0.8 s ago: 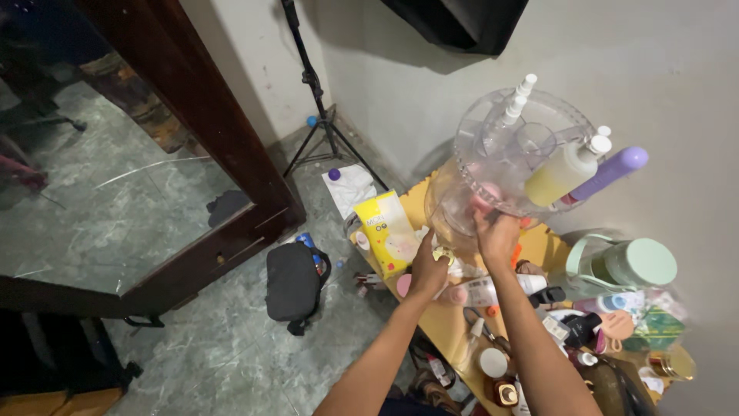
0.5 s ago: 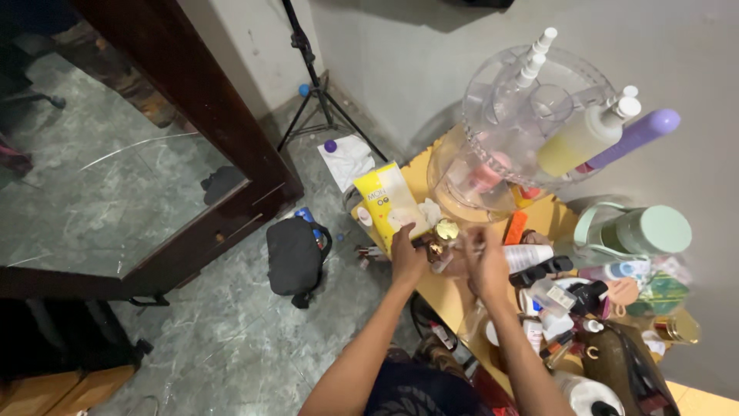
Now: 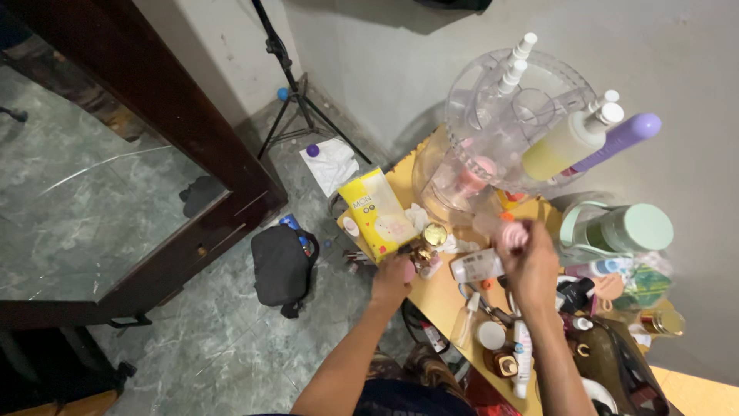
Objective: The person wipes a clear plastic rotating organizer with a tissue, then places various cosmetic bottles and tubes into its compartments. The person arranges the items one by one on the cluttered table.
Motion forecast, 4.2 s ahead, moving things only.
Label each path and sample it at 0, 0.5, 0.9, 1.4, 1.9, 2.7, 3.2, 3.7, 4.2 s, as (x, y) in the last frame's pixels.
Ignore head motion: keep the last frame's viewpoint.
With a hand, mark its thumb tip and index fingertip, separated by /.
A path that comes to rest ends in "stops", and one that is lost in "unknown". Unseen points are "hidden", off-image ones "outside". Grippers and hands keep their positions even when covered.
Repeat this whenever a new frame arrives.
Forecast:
pink cosmetic jar: (473, 176) (473, 176) (473, 176) (473, 176) (473, 176) (473, 176) (473, 176) (473, 176) (455, 173)
small bottle with pale pink cap: (510, 236) (507, 184) (512, 181) (512, 181) (512, 181) (512, 181) (501, 185) (491, 188) (480, 191)
round flat pink container: (408, 272) (457, 195) (444, 232) (452, 292) (471, 296) (459, 295) (452, 295) stops
pink bottle with blue cap: (593, 268) (593, 268) (593, 268) (593, 268) (593, 268) (652, 285) (579, 236) (546, 206) (518, 192)
left hand: (409, 284)/(406, 257) (467, 207)/(446, 177) (452, 245)/(437, 219) (450, 307)/(450, 278) (497, 306)/(465, 265) (513, 250)/(475, 217) (543, 206)/(511, 163) (511, 202)/(502, 173) (488, 199)/(483, 166)
right hand: (494, 242)/(516, 225) (494, 198)/(512, 198) (522, 218)/(544, 200) (551, 324)/(554, 312) (611, 296)/(627, 294) (664, 293)/(679, 289) (593, 255)/(609, 233) (555, 222)/(571, 203) (517, 203)/(528, 188)

